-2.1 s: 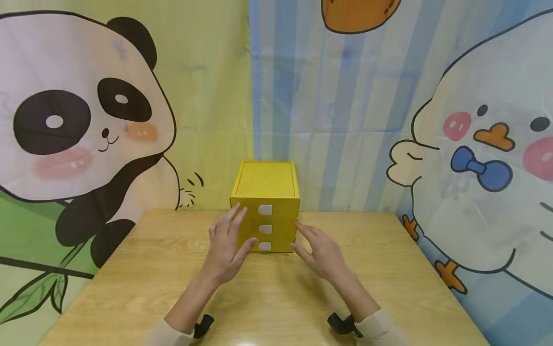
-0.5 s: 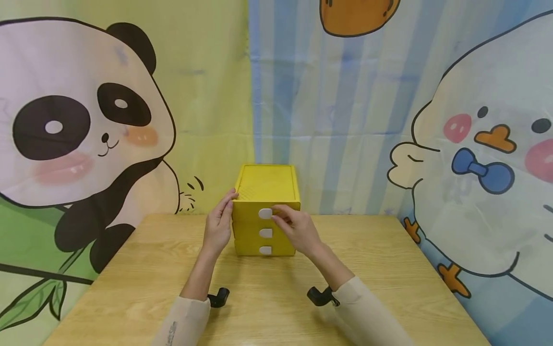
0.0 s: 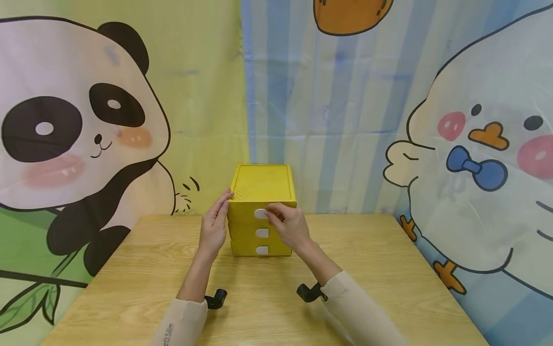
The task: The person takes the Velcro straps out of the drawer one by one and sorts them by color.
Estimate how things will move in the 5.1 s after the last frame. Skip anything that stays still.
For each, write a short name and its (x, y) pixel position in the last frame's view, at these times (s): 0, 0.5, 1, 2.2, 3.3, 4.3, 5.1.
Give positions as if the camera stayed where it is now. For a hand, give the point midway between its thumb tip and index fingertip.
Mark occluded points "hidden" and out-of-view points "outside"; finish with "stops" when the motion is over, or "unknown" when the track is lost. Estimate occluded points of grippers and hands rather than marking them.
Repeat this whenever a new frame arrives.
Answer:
yellow plastic drawer with white handle: (262, 210) (262, 211) (260, 213) (260, 218) (258, 226) (258, 229) (259, 230)
right hand: (261, 213) (261, 213) (261, 216) (260, 226) (260, 239) (262, 243) (269, 217)

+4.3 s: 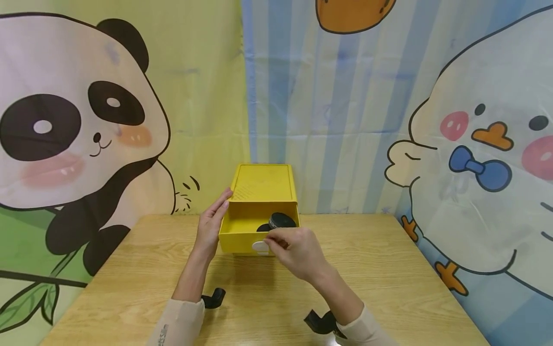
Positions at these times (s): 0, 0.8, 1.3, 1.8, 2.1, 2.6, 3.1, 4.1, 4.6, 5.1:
black Velcro strap roll: (283, 222) (283, 222) (283, 222) (280, 223) (281, 222) (280, 223) (280, 223) (283, 213) (302, 212) (313, 210)
right hand: (263, 243) (270, 217) (276, 214) (273, 220) (272, 222) (275, 228) (276, 228) (278, 216) (298, 218) (309, 216)

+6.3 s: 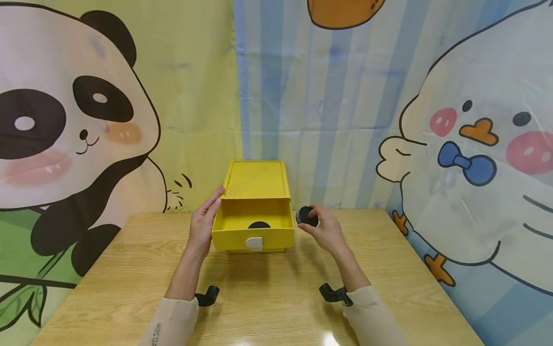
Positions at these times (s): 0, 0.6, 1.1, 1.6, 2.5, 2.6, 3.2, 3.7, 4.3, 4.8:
black Velcro strap roll: (307, 217) (307, 224) (303, 232) (303, 235) stops
right hand: (302, 224) (302, 228) (297, 237) (299, 240) (300, 224) (300, 221) (296, 205) (290, 206) (282, 209) (270, 214)

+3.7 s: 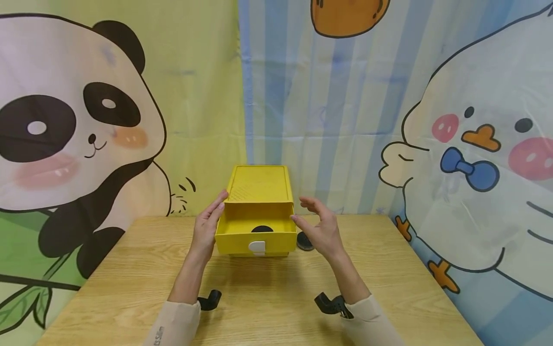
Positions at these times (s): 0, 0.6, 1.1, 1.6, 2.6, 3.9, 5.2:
black Velcro strap roll: (263, 230) (263, 230) (263, 230) (263, 230) (258, 229) (255, 226) (262, 216)
right hand: (293, 209) (285, 213) (273, 218) (261, 222) (246, 233) (255, 234) (260, 222)

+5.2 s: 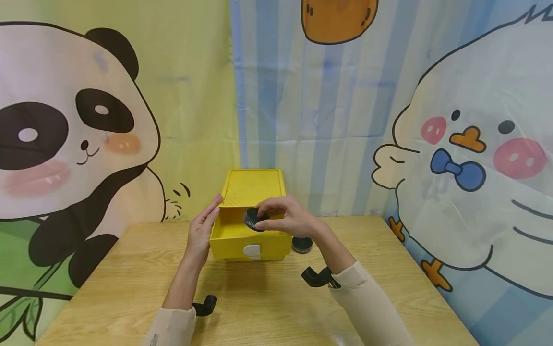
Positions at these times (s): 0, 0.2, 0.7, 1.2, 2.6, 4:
black Velcro strap roll: (257, 219) (263, 216) (278, 211) (292, 212) (312, 216) (321, 237)
right hand: (255, 225) (261, 223) (276, 218) (290, 219) (307, 221) (317, 240)

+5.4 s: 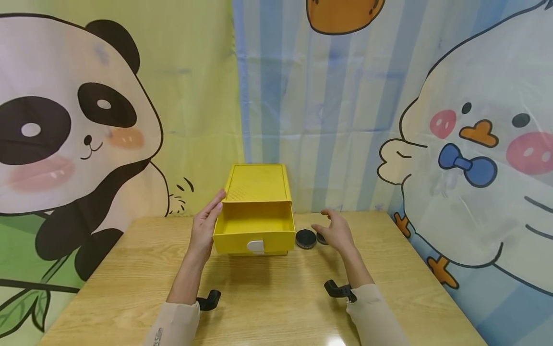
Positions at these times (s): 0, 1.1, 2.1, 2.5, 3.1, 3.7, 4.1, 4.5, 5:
right hand: (315, 219) (299, 206) (286, 212) (276, 226) (266, 249) (256, 248) (255, 246) (255, 243) (255, 237)

